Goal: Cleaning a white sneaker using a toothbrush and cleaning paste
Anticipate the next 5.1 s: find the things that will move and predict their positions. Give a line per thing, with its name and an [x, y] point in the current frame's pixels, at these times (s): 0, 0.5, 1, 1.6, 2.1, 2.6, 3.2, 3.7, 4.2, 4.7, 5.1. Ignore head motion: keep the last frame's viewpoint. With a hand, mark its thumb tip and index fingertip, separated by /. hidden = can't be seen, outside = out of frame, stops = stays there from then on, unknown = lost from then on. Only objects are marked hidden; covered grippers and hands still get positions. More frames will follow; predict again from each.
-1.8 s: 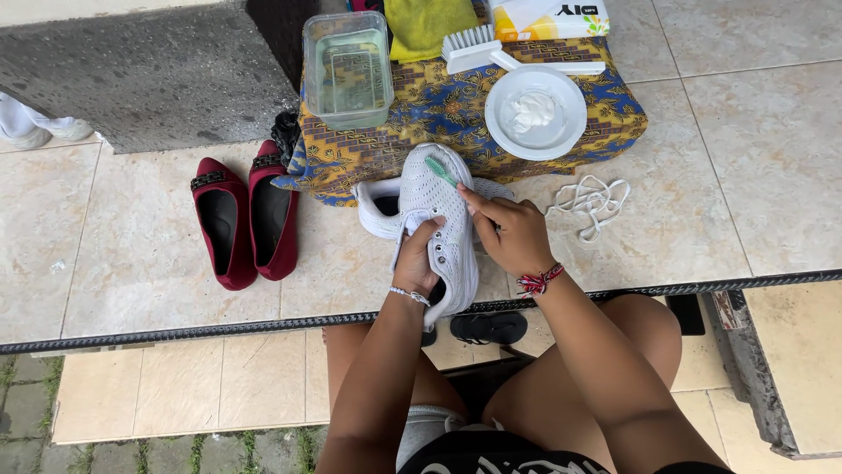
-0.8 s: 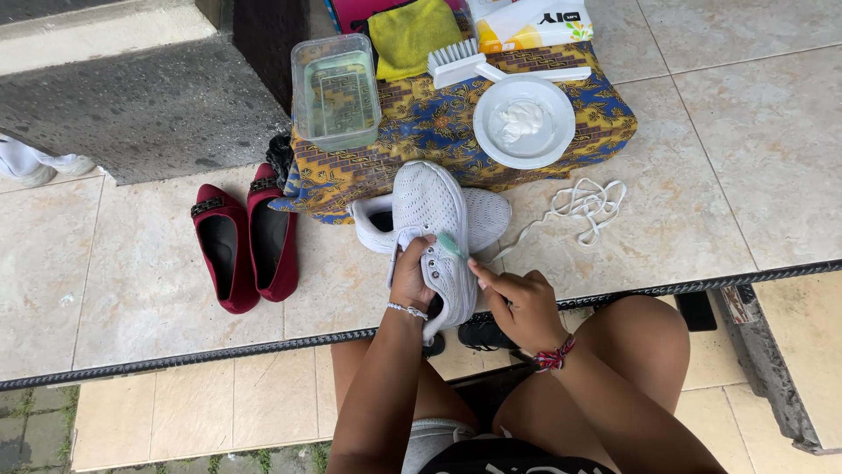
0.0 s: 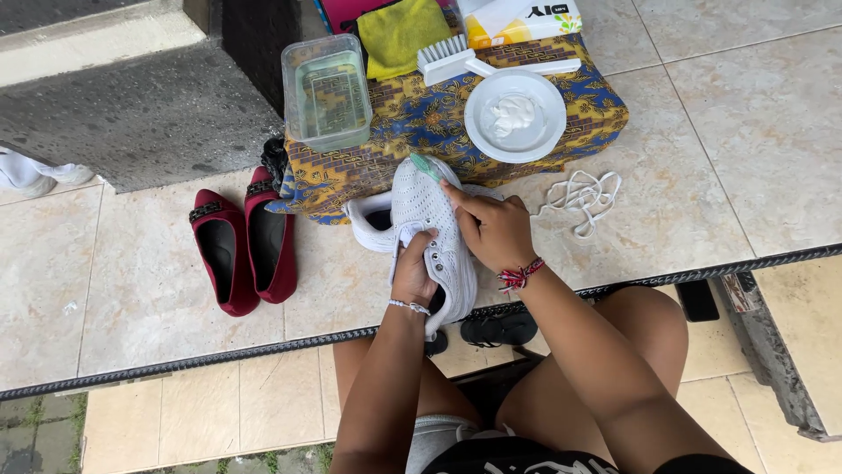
green toothbrush: [439, 180] [451, 220] [448, 238] [453, 230] [445, 239] [440, 227] [437, 229] [437, 219] [431, 223] [444, 222] [450, 191]
right hand: [463, 207]/[442, 183] [474, 242]/[452, 222] [473, 260]/[451, 244] [480, 254]/[456, 234] [476, 257]/[448, 242] [467, 247]/[443, 232] [465, 243]/[441, 232] [463, 236]/[440, 220] [457, 237]/[432, 226] [467, 236]/[447, 227] [472, 208]/[452, 196]

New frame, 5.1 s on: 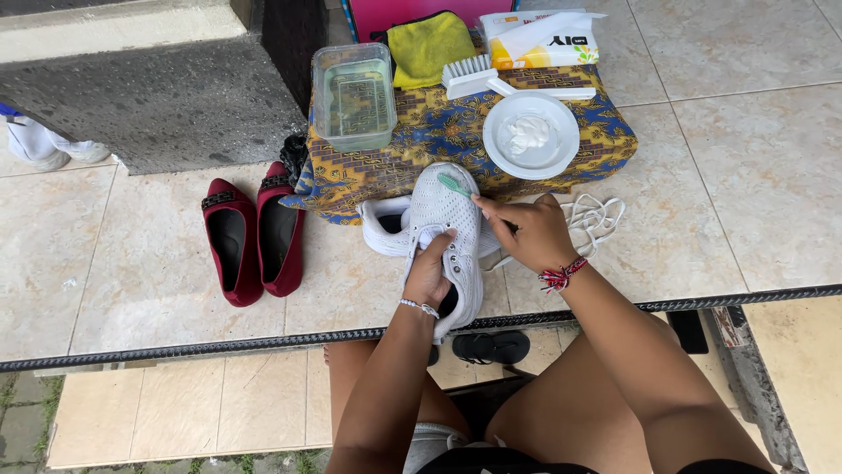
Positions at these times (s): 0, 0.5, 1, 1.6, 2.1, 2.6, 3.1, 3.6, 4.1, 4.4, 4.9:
green toothbrush: [471, 196] [469, 195] [476, 215] [478, 195] [479, 228] [468, 229] [476, 193] [474, 170] [477, 218] [469, 181] [468, 170]
left hand: [456, 224]/[453, 214] [452, 230]/[447, 219] [458, 231]/[451, 217] [462, 229]/[456, 216] [459, 228]/[455, 216] [463, 219]/[458, 207] [468, 220]/[463, 209] [450, 206]/[464, 204] [460, 211]/[464, 208] [464, 210]/[466, 207] [467, 209]/[469, 204]
right hand: [491, 214]/[473, 201] [493, 213]/[471, 197] [507, 218]/[481, 206] [512, 217]/[480, 195] [507, 249]/[477, 229] [508, 224]/[480, 198] [502, 229]/[476, 195] [494, 209]/[475, 173] [494, 250]/[478, 222] [486, 215]/[469, 183] [483, 207]/[467, 173]

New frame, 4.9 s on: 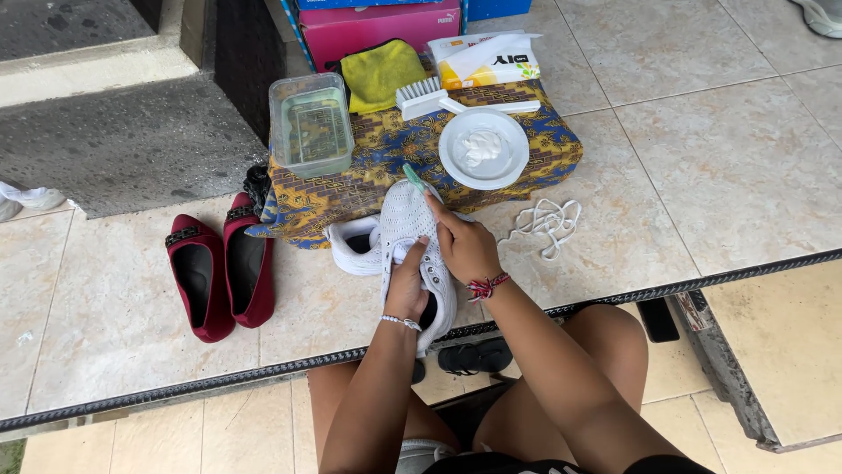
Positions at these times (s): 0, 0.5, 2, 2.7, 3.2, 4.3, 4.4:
green toothbrush: [425, 191] [433, 233] [426, 207] [424, 204] [438, 250] [417, 220] [426, 244]
right hand: [443, 225]/[424, 193] [454, 265]/[434, 238] [453, 262]/[433, 234] [448, 261]/[430, 231] [461, 281]/[441, 255] [438, 254]/[419, 224] [447, 278]/[427, 247]

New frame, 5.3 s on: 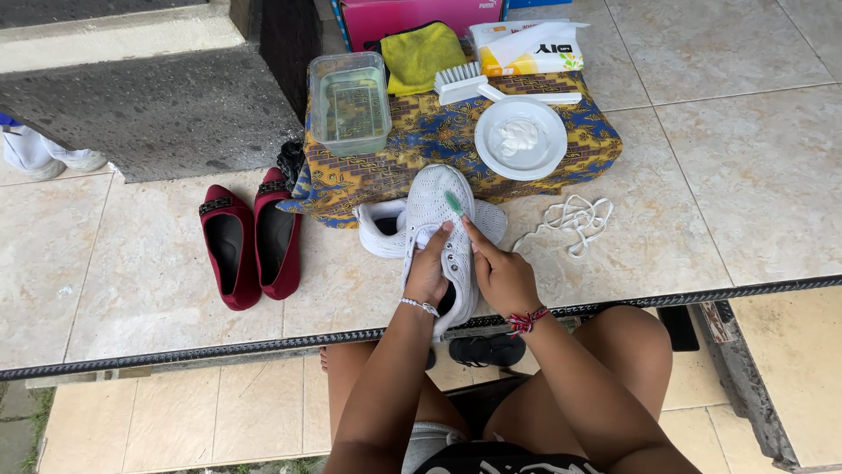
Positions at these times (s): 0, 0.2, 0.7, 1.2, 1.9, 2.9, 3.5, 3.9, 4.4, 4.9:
green toothbrush: [462, 216] [453, 177] [463, 211] [467, 240] [462, 241] [463, 181] [455, 192] [467, 255] [460, 216] [454, 186]
left hand: [453, 214]/[456, 210] [452, 210]/[454, 208] [454, 212]/[455, 209] [455, 219]/[455, 213] [458, 236]/[455, 227] [458, 221]/[455, 211] [448, 223]/[443, 213] [445, 226]/[441, 217] stops
right hand: [480, 253]/[462, 219] [477, 227]/[457, 191] [480, 248]/[464, 214] [486, 276]/[466, 243] [483, 276]/[461, 244] [481, 218]/[465, 180] [473, 228]/[456, 191] [485, 289]/[469, 257] [477, 255]/[461, 220] [472, 222]/[456, 188]

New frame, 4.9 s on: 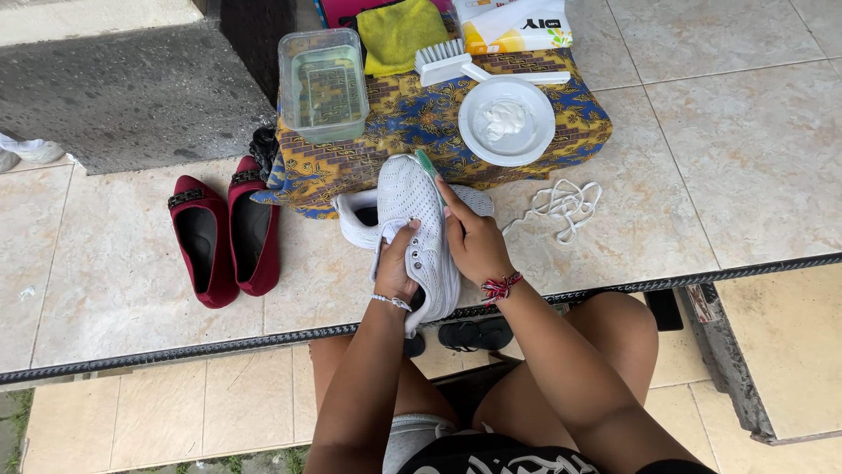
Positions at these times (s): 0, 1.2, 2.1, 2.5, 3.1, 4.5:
green toothbrush: [434, 175] [449, 214] [443, 189] [463, 238] [454, 182] [430, 170]
left hand: [421, 215]/[417, 204] [440, 208]/[439, 197] [427, 197]/[441, 193] [438, 203]/[441, 201] stops
right hand: [454, 214]/[436, 178] [471, 249]/[452, 217] [468, 221]/[446, 194] [483, 263]/[462, 235] [476, 217]/[458, 186] [455, 203]/[433, 173]

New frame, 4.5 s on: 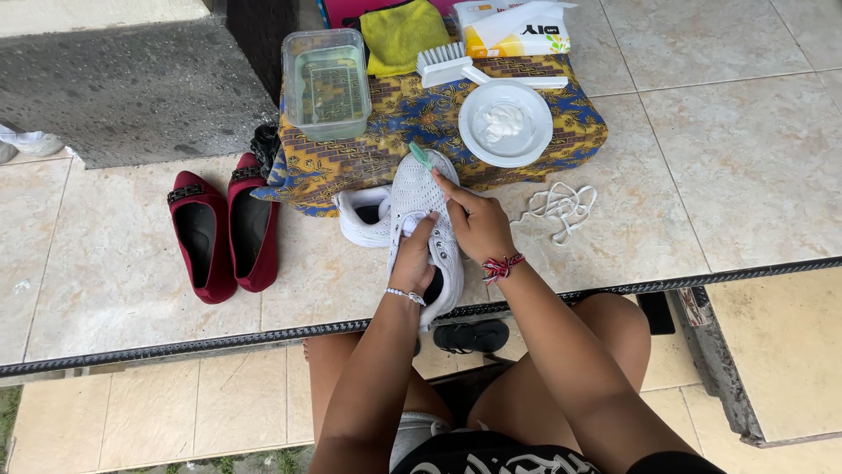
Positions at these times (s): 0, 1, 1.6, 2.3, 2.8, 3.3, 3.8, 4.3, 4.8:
green toothbrush: [432, 169] [458, 238] [447, 195] [443, 197] [437, 163] [450, 208] [450, 221] [443, 159] [450, 207]
left hand: [440, 202]/[439, 198] [437, 208]/[438, 205] [395, 195]/[430, 189] [411, 193]/[439, 195] [416, 189]/[440, 191] [413, 189]/[439, 192] [415, 192]/[439, 192] [418, 191]/[439, 190] [409, 192]/[433, 188]
right hand: [455, 201]/[434, 172] [478, 269]/[459, 243] [466, 226]/[448, 198] [463, 231]/[444, 200] [459, 192]/[440, 162] [469, 239]/[451, 212] [469, 252]/[451, 225] [462, 193]/[444, 159] [467, 239]/[452, 209]

